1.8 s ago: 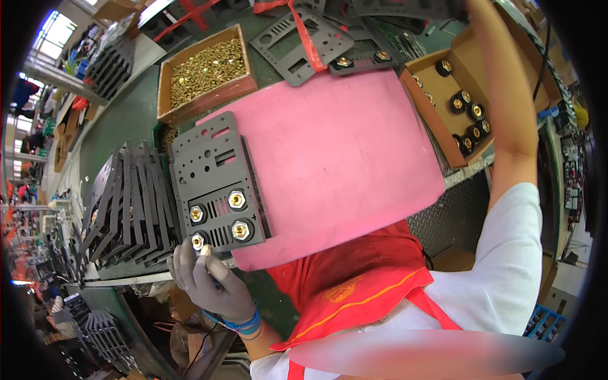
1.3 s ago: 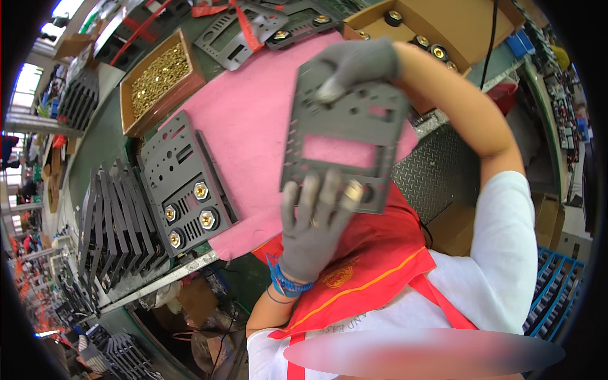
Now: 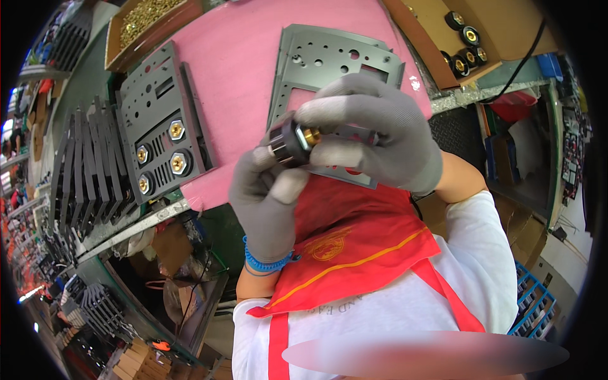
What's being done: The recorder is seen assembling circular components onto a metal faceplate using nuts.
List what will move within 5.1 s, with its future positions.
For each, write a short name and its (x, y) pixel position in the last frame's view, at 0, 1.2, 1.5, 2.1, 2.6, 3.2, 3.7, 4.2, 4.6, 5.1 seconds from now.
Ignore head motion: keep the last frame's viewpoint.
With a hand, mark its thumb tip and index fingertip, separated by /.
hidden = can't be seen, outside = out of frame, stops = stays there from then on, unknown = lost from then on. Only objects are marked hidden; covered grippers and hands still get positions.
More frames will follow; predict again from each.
gray metal faceplate: (333, 95) (333, 95) (333, 95) (339, 120) (332, 122) (329, 117) (329, 115) (328, 109) (327, 111) (320, 113)
black socket with brass core: (288, 144) (275, 178) (278, 191) (321, 177) (316, 179) (313, 172) (315, 174) (314, 171) stops
hex nut with black collar: (302, 138) (286, 177) (292, 190) (328, 157) (323, 152) (311, 172) stops
left hand: (293, 172)/(275, 147) (246, 188)/(281, 159) (253, 201)/(290, 174) (294, 179)/(321, 174) (268, 179)/(318, 164) (283, 182)/(313, 155) (286, 180)/(323, 156) (284, 180)/(317, 154) (280, 175)/(314, 157) (278, 180)/(310, 154)
right hand: (320, 154)/(304, 118) (305, 202)/(293, 184) (302, 211)/(289, 192) (340, 167)/(334, 155) (339, 165)/(330, 153) (332, 187)/(312, 171) (341, 187)/(319, 173) (340, 185)/(317, 169) (329, 200)/(309, 173) (331, 203)/(343, 157)

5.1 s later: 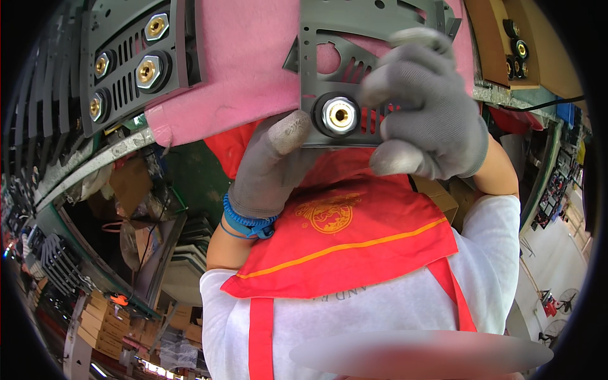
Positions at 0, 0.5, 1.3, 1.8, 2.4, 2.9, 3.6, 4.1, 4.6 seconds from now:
gray metal faceplate: (369, 47) (371, 49) (349, 40) (364, 32) (364, 32) (364, 32) (364, 32) (364, 32) (347, 64)
black socket with brass core: (338, 115) (314, 104) (276, 89) (282, 88) (290, 88) (290, 88) (290, 88) (290, 88) (266, 104)
hex nut with black collar: (338, 115) (314, 104) (276, 89) (282, 88) (290, 88) (290, 88) (290, 88) (290, 88) (266, 104)
black socket with brass core: hidden hidden hidden (377, 79) (342, 116) (321, 127) (329, 140) (330, 166) (342, 136)
hex nut with black collar: hidden hidden hidden (401, 75) (364, 117) (345, 134) (348, 146) (364, 179) (359, 68)
left hand: (299, 117)/(342, 93) (293, 126)/(337, 100) (254, 64)/(230, 57) (379, 126)/(363, 83) (317, 127)/(334, 96) (279, 136)/(320, 101) (290, 137)/(334, 110) (274, 172)/(315, 142) (328, 151)/(332, 124)
right hand: (373, 167)/(394, 110) (345, 156)/(341, 134) (508, 20)/(517, 7) (409, 108)/(368, 47) (404, 244)/(384, 236) (357, 193)/(364, 146) (359, 183)/(367, 164) (371, 200)/(386, 192) (360, 92)/(368, 76)

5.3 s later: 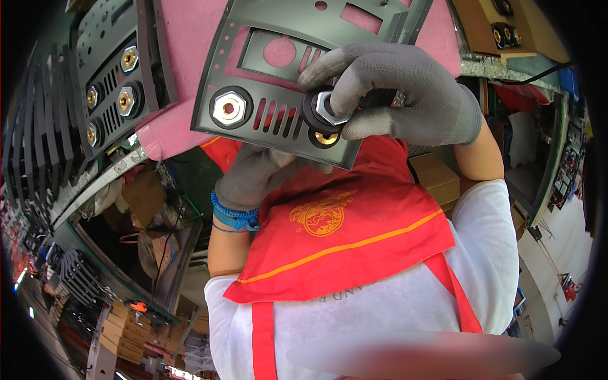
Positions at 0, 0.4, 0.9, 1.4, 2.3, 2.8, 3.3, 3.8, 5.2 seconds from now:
gray metal faceplate: (304, 57) (307, 56) (312, 45) (313, 42) (314, 45) (304, 42) (87, 88) (92, 31) (107, 39)
black socket with brass core: (229, 108) (242, 109) (240, 88) (247, 87) (252, 87) (243, 97) (57, 116) (80, 99) (80, 101)
hex nut with black collar: (229, 108) (242, 109) (240, 88) (247, 87) (252, 87) (243, 97) (57, 116) (80, 99) (80, 101)
black socket with brass core: (325, 136) (339, 120) (340, 113) (343, 109) (356, 111) (354, 122) (146, 46) hidden (114, 64)
hex nut with black collar: (329, 108) (339, 119) (340, 112) (341, 111) (347, 113) (352, 123) (146, 46) hidden (114, 64)
left hand: (297, 160)/(308, 123) (299, 154)/(317, 118) (298, 96)/(338, 97) (331, 118)/(327, 86) (327, 131)/(313, 84) (325, 118)/(328, 91) (149, 132)/(133, 103) (114, 131)/(103, 131) (299, 97)/(267, 49)
right hand: (345, 123)/(341, 103) (363, 137)/(352, 115) (367, 137)/(350, 112) (364, 135)/(352, 108) (390, 179)/(430, 126) (355, 138)/(342, 107) (110, 127)/(58, 81) (137, 102)/(118, 70) (330, 88)/(315, 15)

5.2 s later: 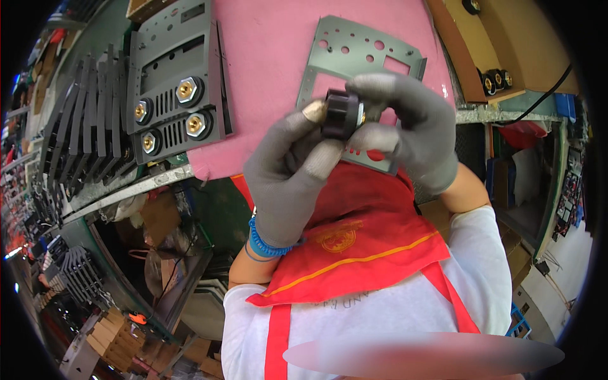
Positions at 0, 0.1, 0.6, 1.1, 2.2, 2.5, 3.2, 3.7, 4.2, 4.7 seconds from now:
gray metal faceplate: (361, 84) (361, 84) (361, 84) (361, 84) (359, 119) (358, 117) (362, 109) (360, 106) (361, 104) (350, 111)
black socket with brass core: (340, 114) (325, 121) (315, 140) (306, 159) (338, 172) (333, 167) (331, 159) (333, 159) (338, 161) (311, 163)
hex nut with black collar: (357, 115) (340, 122) (328, 141) (317, 160) (363, 160) (350, 163) (330, 157) (333, 159) (338, 160) (311, 163)
left hand: (334, 146)/(316, 111) (326, 154)/(311, 125) (285, 170)/(306, 144) (272, 168)/(313, 142) (314, 182)/(343, 169) (301, 171)/(342, 154) (309, 164)/(349, 154) (303, 164)/(336, 146) (305, 162)/(340, 147) (289, 164)/(291, 156)
right hand: (354, 141)/(348, 90) (345, 145)/(345, 99) (340, 210)/(325, 225) (327, 189)/(323, 166) (375, 176)/(373, 162) (364, 178)/(359, 163) (345, 181)/(341, 159) (350, 179)/(352, 154) (356, 176)/(347, 162) (466, 27)/(460, 3)

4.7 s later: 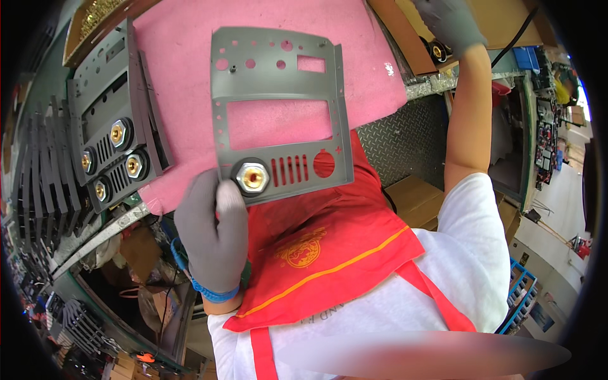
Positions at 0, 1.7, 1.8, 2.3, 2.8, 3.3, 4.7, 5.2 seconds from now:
gray metal faceplate: (279, 114) (265, 115) (265, 115) (265, 115) (279, 119) (274, 112) (277, 103) (277, 104)
black socket with brass core: (252, 177) (232, 165) (232, 165) (232, 165) (234, 165) (232, 155) (240, 157) (236, 150)
hex nut with black collar: (252, 177) (232, 165) (232, 165) (232, 165) (234, 165) (232, 155) (240, 157) (236, 150)
black socket with brass core: hidden (238, 207) (238, 208) (252, 209) (310, 173) (311, 164) (309, 163) (311, 156)
hex nut with black collar: hidden (255, 207) (255, 208) (280, 204) (289, 110) (311, 162) (307, 163) (311, 156)
left hand: (227, 185)/(230, 175) (217, 215)/(237, 178) (212, 224)/(233, 184) (232, 221)/(244, 192) (286, 180)/(298, 160) (281, 185)/(301, 158) (288, 150)/(314, 151) (286, 149)/(310, 147)
right hand: outside (294, 128)/(273, 108) (296, 87)/(278, 55) (298, 205)/(287, 192) (299, 128)/(297, 112) (327, 168)/(315, 155) (330, 176)/(310, 159) (356, 161)/(374, 147)

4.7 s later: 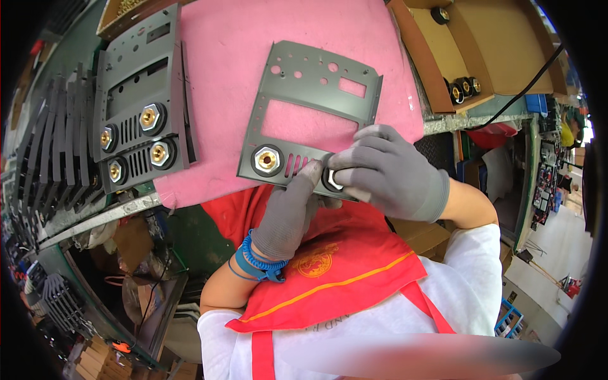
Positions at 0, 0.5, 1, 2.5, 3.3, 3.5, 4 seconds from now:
gray metal faceplate: (312, 116) (312, 116) (315, 115) (120, 101) stops
black socket with brass core: (267, 161) (265, 153) (272, 151) hidden (98, 172) stops
hex nut with black collar: (267, 161) (265, 153) (272, 151) hidden (98, 172) stops
black socket with brass core: (334, 178) (338, 172) (343, 171) (141, 148) stops
hex nut with black collar: (334, 178) (338, 172) (343, 171) (141, 148) stops
pair of gray metal faceplates: hidden hidden hidden outside outside (318, 92) (349, 90)
red plastic strap: hidden hidden hidden outside (395, 20) outside (320, 2)
left hand: (316, 162)/(338, 168) (314, 161)/(336, 163) (317, 157)/(344, 168) (99, 135)/(97, 134) (213, 20)/outside (273, 112)/(247, 74) (313, 110)/(325, 101)
right hand: (350, 194)/(337, 174) (383, 182)/(398, 172) (356, 174)/(349, 143) unknown

